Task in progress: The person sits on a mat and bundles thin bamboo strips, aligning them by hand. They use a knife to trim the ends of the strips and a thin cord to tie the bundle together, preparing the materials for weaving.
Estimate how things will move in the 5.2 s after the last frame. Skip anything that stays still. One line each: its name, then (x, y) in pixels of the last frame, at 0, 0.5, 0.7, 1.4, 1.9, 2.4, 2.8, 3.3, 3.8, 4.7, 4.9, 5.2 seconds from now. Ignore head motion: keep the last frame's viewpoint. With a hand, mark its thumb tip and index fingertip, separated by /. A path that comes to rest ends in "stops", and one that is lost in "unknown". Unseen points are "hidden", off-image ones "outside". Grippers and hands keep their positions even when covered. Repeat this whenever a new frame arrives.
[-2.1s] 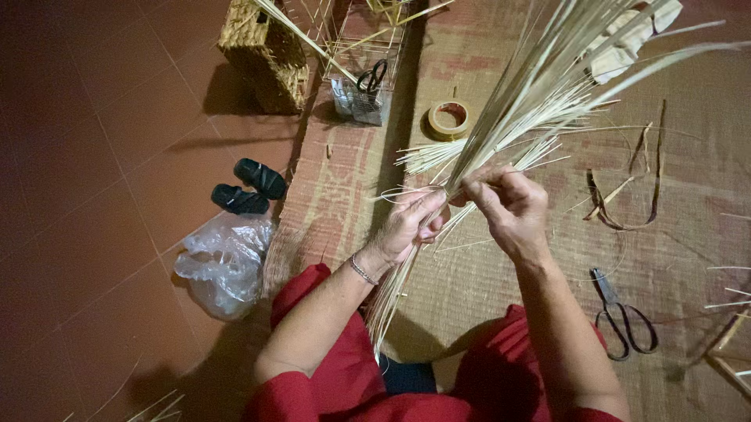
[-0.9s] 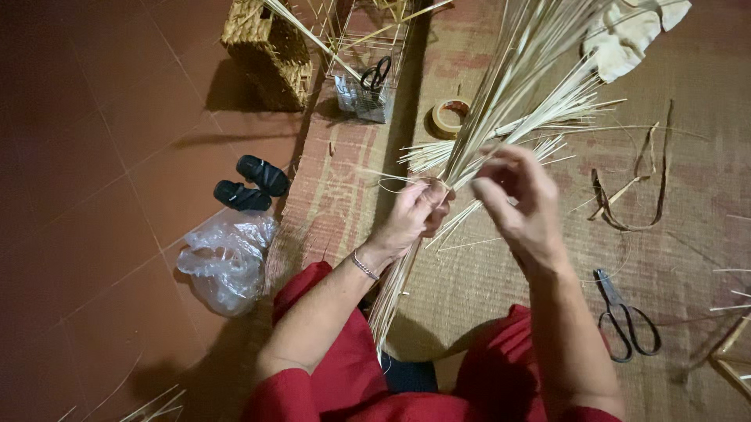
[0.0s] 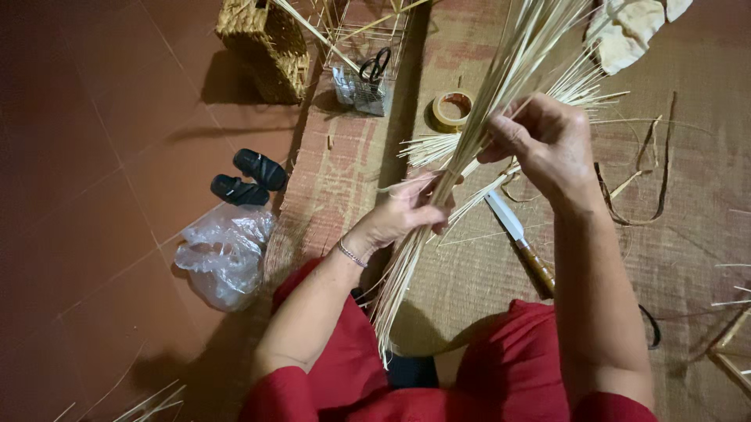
long bundle of bamboo strips: (453, 171) (460, 173) (461, 168) (470, 171) (462, 161) (463, 163) (465, 162) (435, 149) (404, 146) (346, 151) (335, 122) (344, 97)
single thin bamboo strip: (528, 100) (521, 107) (520, 112) (523, 110) hidden hidden hidden hidden hidden hidden hidden hidden
left hand: (443, 208)/(452, 175) (445, 205)/(463, 191) (448, 204)/(458, 198) (452, 205)/(466, 198) (453, 205)/(459, 181) (455, 206)/(462, 183) (458, 209)/(463, 186) (430, 181)/(442, 182) (403, 169)/(418, 171) (323, 119)/(339, 122) (325, 112)/(342, 105) (343, 119)/(364, 118)
right hand: (497, 116)/(497, 123) (521, 98)/(520, 106) (521, 102)/(521, 109) (511, 117)/(514, 102) (468, 188)/(469, 179) (464, 195)/(465, 194) (461, 195)/(464, 200) (438, 235)/(447, 234) (431, 315)/(436, 310) (438, 313)/(444, 312) (436, 318)/(441, 316) (432, 324)/(441, 323)

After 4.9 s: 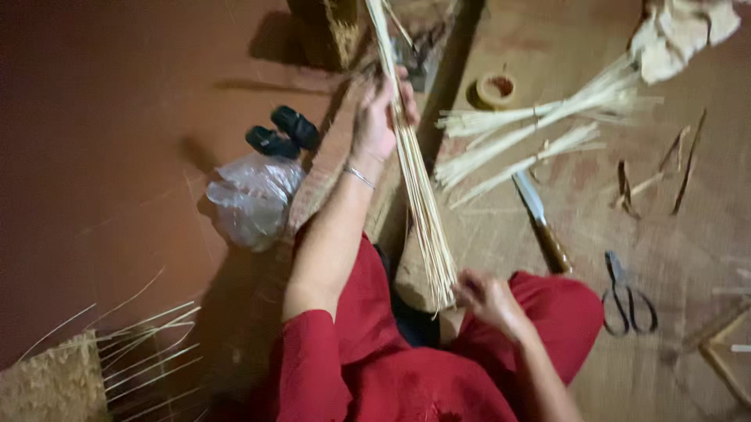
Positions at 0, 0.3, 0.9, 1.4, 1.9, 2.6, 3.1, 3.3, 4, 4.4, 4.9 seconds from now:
long bundle of bamboo strips: (393, 88) (403, 67) (410, 58) (408, 70) (398, 96) (440, 89) (540, 88) (526, 54) (562, 78) (556, 132) (547, 135)
single thin bamboo strip: hidden hidden hidden hidden (485, 249) (497, 260) (508, 269) (472, 228) hidden hidden hidden
left hand: (386, 76)/(402, 73) (399, 87)/(418, 89) (408, 92)/(425, 100) (406, 89)/(421, 100) (400, 85)/(411, 87) (454, 114)/(469, 113) (489, 224)/(498, 232) (472, 177)/(470, 177) (479, 156)/(475, 151) (476, 169)/(465, 119) (468, 169)/(456, 133)
right hand: (456, 288)/(460, 287) (450, 295)/(458, 296) (454, 302)/(459, 302) (455, 313)/(458, 311) (520, 286)/(532, 272) (427, 276)/(427, 264) (451, 275)/(464, 253) (456, 285)/(457, 265) (537, 236)/(548, 224) (527, 237)/(541, 225) (530, 236)/(540, 233)

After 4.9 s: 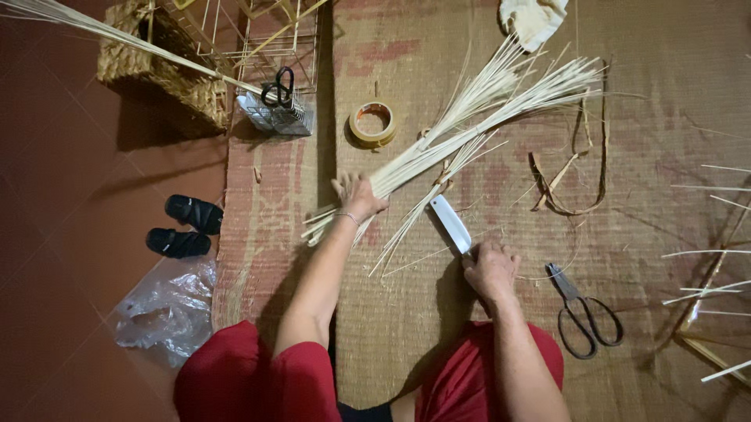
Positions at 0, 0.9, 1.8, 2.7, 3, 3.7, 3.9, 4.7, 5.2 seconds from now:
long bundle of bamboo strips: (452, 144) (447, 101) (434, 152) (498, 181) (511, 222) (459, 163) (468, 170) (510, 231) (511, 225)
single thin bamboo strip: hidden (544, 137) (536, 190) (553, 185) (577, 159) (539, 179) (677, 212) outside (706, 174)
left hand: (385, 206)/(360, 170) (384, 159)/(377, 143) (400, 236)/(399, 232) (409, 312)/(398, 276) (424, 312)/(403, 244) (372, 270)/(398, 275) (383, 272)/(397, 288) (406, 316)/(412, 300) (407, 311)/(416, 307)
right hand: (468, 263)/(477, 255) (471, 257)/(482, 249) (493, 226)/(483, 224) (522, 230)/(511, 226) (515, 247)/(501, 236) (494, 217)/(488, 217) (686, 246)/(668, 233) outside (663, 242)/(693, 215)

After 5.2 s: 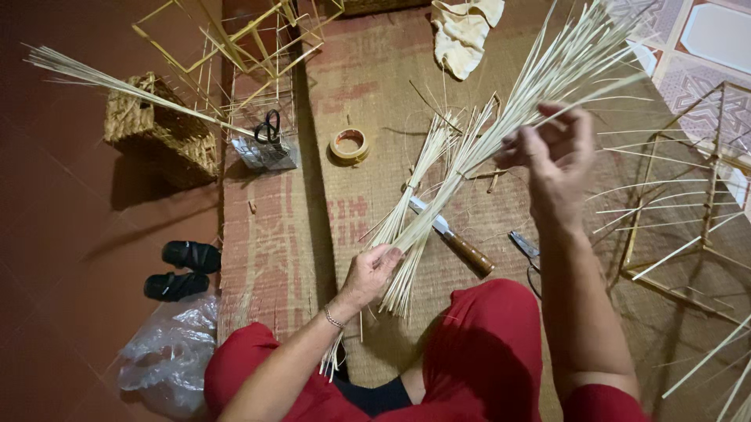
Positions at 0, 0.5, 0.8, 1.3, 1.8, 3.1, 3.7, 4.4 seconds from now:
long bundle of bamboo strips: (458, 173) (452, 170) (451, 171) (453, 175) (455, 177) (457, 202) (454, 209) (459, 210)
single thin bamboo strip: (563, 110) (557, 105) (575, 122) (586, 146) (597, 201) (574, 151) (587, 193) (591, 198)
left hand: (395, 253)/(403, 258) (397, 251)/(404, 265) (397, 251)/(404, 264) (400, 255)/(406, 268) (401, 253)/(409, 268) (454, 229)/(438, 186) (452, 214)/(462, 216) (453, 224)/(452, 205)
right hand: (529, 128)/(540, 111) (488, 145)/(487, 139) (475, 155)/(474, 150) (477, 157)/(477, 152) (482, 158)/(481, 159) (490, 169)/(488, 164) (489, 196)/(489, 192) (481, 197)/(483, 193)

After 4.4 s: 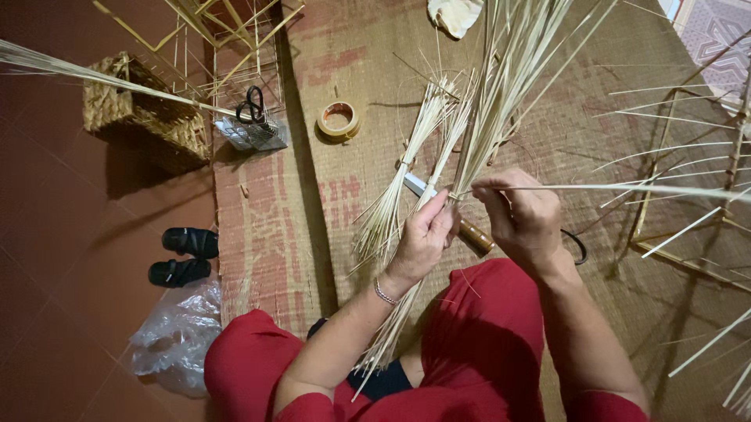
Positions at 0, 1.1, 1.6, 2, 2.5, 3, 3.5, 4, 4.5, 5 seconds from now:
long bundle of bamboo strips: (455, 196) (452, 196) (449, 194) (439, 189) (423, 184) (419, 183) (352, 174) (258, 204) (226, 194) (188, 183)
single thin bamboo strip: (604, 188) (550, 83) (517, 108) hidden hidden hidden hidden hidden hidden hidden
left hand: (449, 212)/(448, 190) (448, 217)/(448, 192) (444, 223)/(445, 193) (433, 218)/(429, 186) (422, 210)/(416, 179) (414, 209)/(410, 180) (357, 196)/(350, 170) (240, 187)/(241, 178) unknown
right hand: (478, 187)/(480, 183) (489, 136)/(492, 127) (471, 148)/(470, 147) (439, 204)/(445, 206) (433, 202)/(442, 204) (427, 204)/(436, 207) (409, 308)/(411, 308) (383, 326)/(381, 328) (372, 331)/(380, 329) (360, 306)/(364, 260)

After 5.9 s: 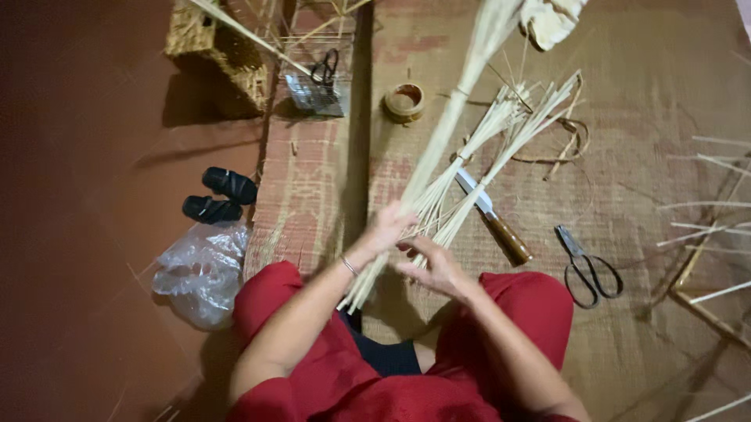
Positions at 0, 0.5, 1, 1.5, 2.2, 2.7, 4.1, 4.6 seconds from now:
long bundle of bamboo strips: (446, 127) (434, 95) (447, 127) (448, 142) (447, 115) (405, 74) (441, 91) (436, 86)
short thick bundle of bamboo strips: (461, 158) (461, 158) (461, 158) (451, 153) (441, 134) (412, 80) (445, 97) (442, 91)
medium bundle of bamboo strips: (485, 183) (485, 183) (490, 170) (459, 155) (456, 133) (421, 81) (453, 98) (457, 94)
long dark brown fibre strip: (586, 137) (586, 137) (586, 137) (586, 137) (586, 137) (637, 131) (657, 132) (657, 132)
short tan fibre strip: (575, 132) (575, 132) (575, 132) (575, 132) (575, 132) (622, 176) (661, 156) (661, 156)
left hand: (414, 215)/(412, 214) (416, 165)/(410, 165) (438, 197)/(425, 183) (446, 214)/(438, 200) (424, 210)/(422, 198) (416, 150)/(408, 135) (424, 147)/(413, 125) (476, 146)/(468, 143)
right hand: (403, 265)/(405, 241) (457, 208)/(465, 212) (453, 211)/(464, 210) (460, 188)/(450, 195) (537, 133)/(573, 109) (637, 157)/(635, 165) (570, 116)/(567, 118) (511, 177)/(501, 152)

